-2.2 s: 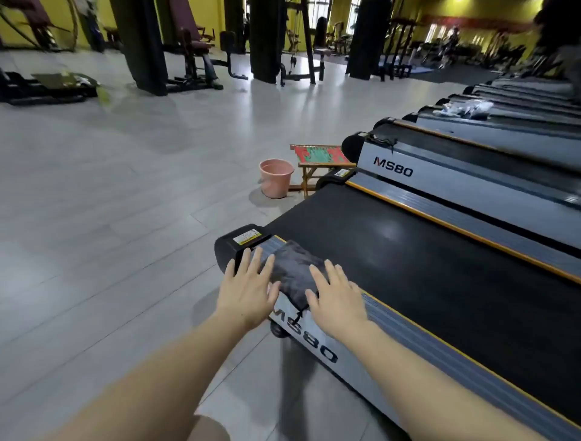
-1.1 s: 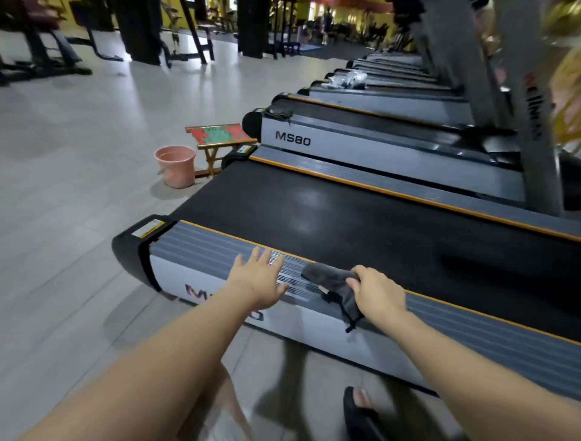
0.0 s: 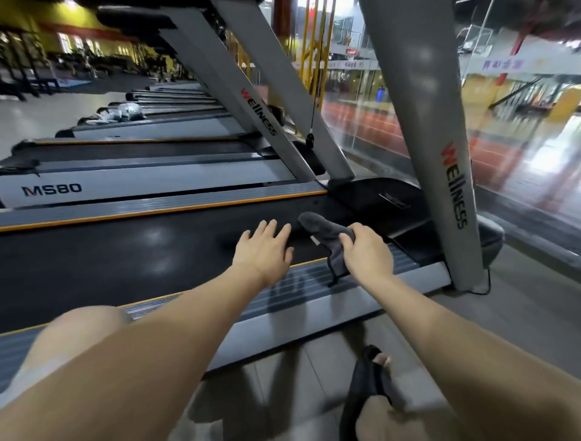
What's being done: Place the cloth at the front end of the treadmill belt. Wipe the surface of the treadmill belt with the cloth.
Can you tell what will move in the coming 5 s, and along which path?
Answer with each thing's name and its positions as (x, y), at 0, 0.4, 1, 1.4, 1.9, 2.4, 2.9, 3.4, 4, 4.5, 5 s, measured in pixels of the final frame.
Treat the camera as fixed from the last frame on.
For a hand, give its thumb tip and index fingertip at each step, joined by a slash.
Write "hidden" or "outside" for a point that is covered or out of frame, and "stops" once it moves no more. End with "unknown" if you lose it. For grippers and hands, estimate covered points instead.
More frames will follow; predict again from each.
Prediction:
dark gray cloth: (330, 238) (319, 242) (309, 206) (301, 210) (310, 205) (311, 200) (306, 199) (315, 198) (321, 198) stops
left hand: (289, 246)/(286, 224) (287, 248)/(282, 230) (281, 225)/(279, 214) (284, 213)/(282, 206) (283, 213)/(284, 206) (282, 211)/(278, 204) (283, 211)/(276, 204) (283, 211)/(278, 205) (286, 213)/(284, 207) stops
right hand: (344, 233)/(348, 237) (331, 237)/(333, 242) (317, 204)/(320, 207) (305, 205)/(308, 200) (308, 207)/(308, 200) (308, 199)/(308, 197) (303, 198)/(302, 198) (315, 197)/(315, 198) (320, 198)/(320, 196) (321, 200)/(322, 198) (324, 200)/(326, 199)

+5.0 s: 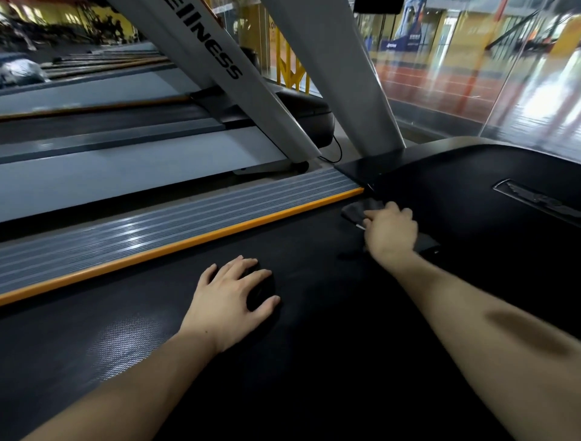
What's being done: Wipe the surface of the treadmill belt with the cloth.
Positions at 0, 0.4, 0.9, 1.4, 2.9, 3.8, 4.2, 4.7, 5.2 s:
dark gray cloth: (372, 221) (359, 226) (349, 238) (349, 242) (326, 267) (383, 263) (421, 245) (429, 249) (426, 252)
left hand: (276, 294)/(270, 269) (276, 294)/(269, 267) (276, 296)/(268, 269) (277, 296)/(269, 270) (279, 300)/(273, 284) (326, 326)/(310, 298) (328, 326)/(311, 297) stops
right hand: (367, 220)/(370, 215) (355, 228)/(350, 220) (346, 240)/(342, 231) (350, 245)/(345, 234) (323, 278)/(318, 265) (386, 271)/(383, 258) (427, 250)/(432, 233) (435, 250)/(440, 239) (431, 252)/(436, 244)

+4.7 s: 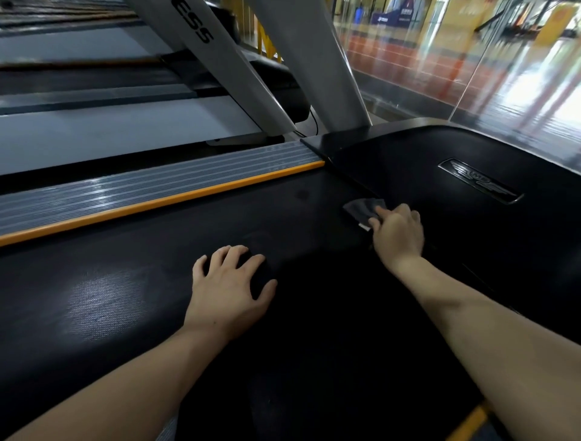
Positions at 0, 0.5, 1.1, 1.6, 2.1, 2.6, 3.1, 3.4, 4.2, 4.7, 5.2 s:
dark gray cloth: (372, 216) (369, 219) (372, 226) (376, 228) (384, 231) (390, 235) (405, 247) (356, 295) (414, 262) (417, 267) (423, 274)
left hand: (273, 277)/(263, 255) (273, 277)/(263, 257) (275, 278)/(265, 256) (279, 285)/(268, 257) (284, 286)/(270, 257) (285, 287)/(270, 257) (332, 352)/(298, 282) (328, 350)/(298, 284) (330, 374)/(296, 291) (331, 370)/(305, 301) (338, 401)/(304, 306)
right hand: (376, 218)/(383, 208) (372, 219)/(378, 212) (373, 227)/(378, 218) (376, 231)/(381, 222) (386, 234)/(393, 224) (393, 241)/(399, 230) (410, 253)/(416, 242) (360, 301)/(358, 283) (415, 267)/(421, 255) (425, 274)/(428, 264) (438, 282)/(435, 270)

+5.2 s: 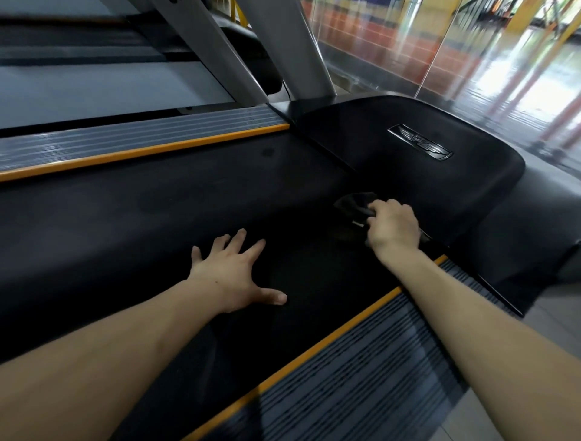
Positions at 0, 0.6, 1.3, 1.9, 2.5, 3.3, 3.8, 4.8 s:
dark gray cloth: (363, 212) (365, 226) (353, 237) (291, 268) (233, 209) (128, 182) (139, 176) (171, 172)
left hand: (285, 296)/(263, 235) (285, 296)/(262, 237) (284, 295)/(260, 237) (228, 303)/(223, 269) (184, 260)/(179, 231) (83, 211)/(83, 199) (43, 219)/(46, 205) (48, 258)/(25, 214)
right hand: (373, 217)/(373, 209) (377, 238)/(367, 219) (363, 248)/(360, 224) (299, 278)/(299, 262) (239, 211)/(240, 201) (126, 180)/(120, 172) (127, 173)/(127, 172) (167, 168)/(164, 164)

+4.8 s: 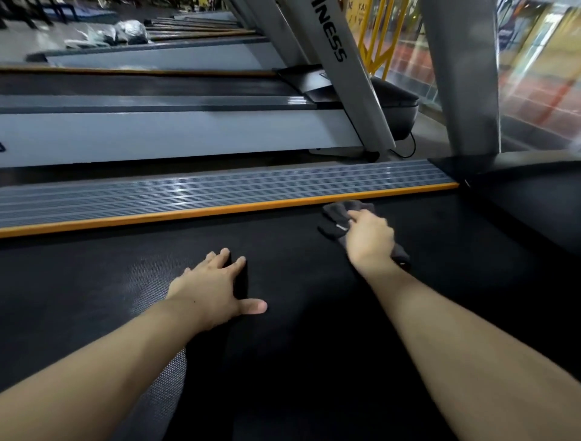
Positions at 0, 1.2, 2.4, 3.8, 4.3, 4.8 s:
dark gray cloth: (356, 225) (313, 234) (287, 253) (392, 262) (399, 265) (391, 256)
left hand: (270, 303)/(244, 251) (267, 301)/(244, 251) (270, 302)/(245, 252) (285, 385)/(260, 299) (283, 385)/(259, 299) (280, 388)/(260, 301)
right hand: (355, 222)/(348, 216) (312, 235)/(308, 228) (295, 262)/(285, 244) (387, 274)/(388, 255) (408, 272)/(409, 254) (400, 266)/(398, 250)

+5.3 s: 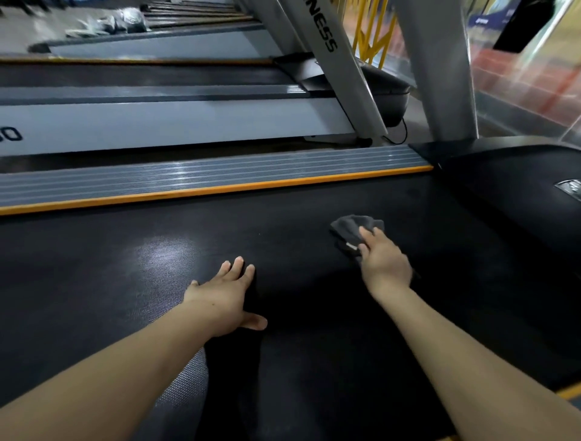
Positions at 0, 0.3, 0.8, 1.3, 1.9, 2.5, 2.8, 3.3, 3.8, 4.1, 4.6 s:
dark gray cloth: (359, 235) (300, 257) (331, 259) (351, 255) (381, 256) (386, 265) (290, 292) (305, 294) (346, 291) (364, 294) (326, 319)
left hand: (265, 322)/(251, 260) (266, 322)/(250, 259) (267, 341)/(246, 283) (267, 340)/(245, 283) (267, 340)/(245, 284) (265, 338)/(243, 284) (265, 338)/(242, 285) (271, 357)/(241, 297) (262, 375)/(231, 314) (247, 379)/(226, 331) (239, 403)/(232, 360)
right hand: (366, 243)/(366, 228) (302, 274)/(303, 245) (331, 274)/(334, 251) (362, 275)/(351, 247) (384, 275)/(379, 249) (388, 286)/(386, 258) (289, 311)/(281, 283) (305, 319)/(297, 286) (345, 311)/(341, 282) (371, 307)/(363, 282) (338, 335)/(329, 305)

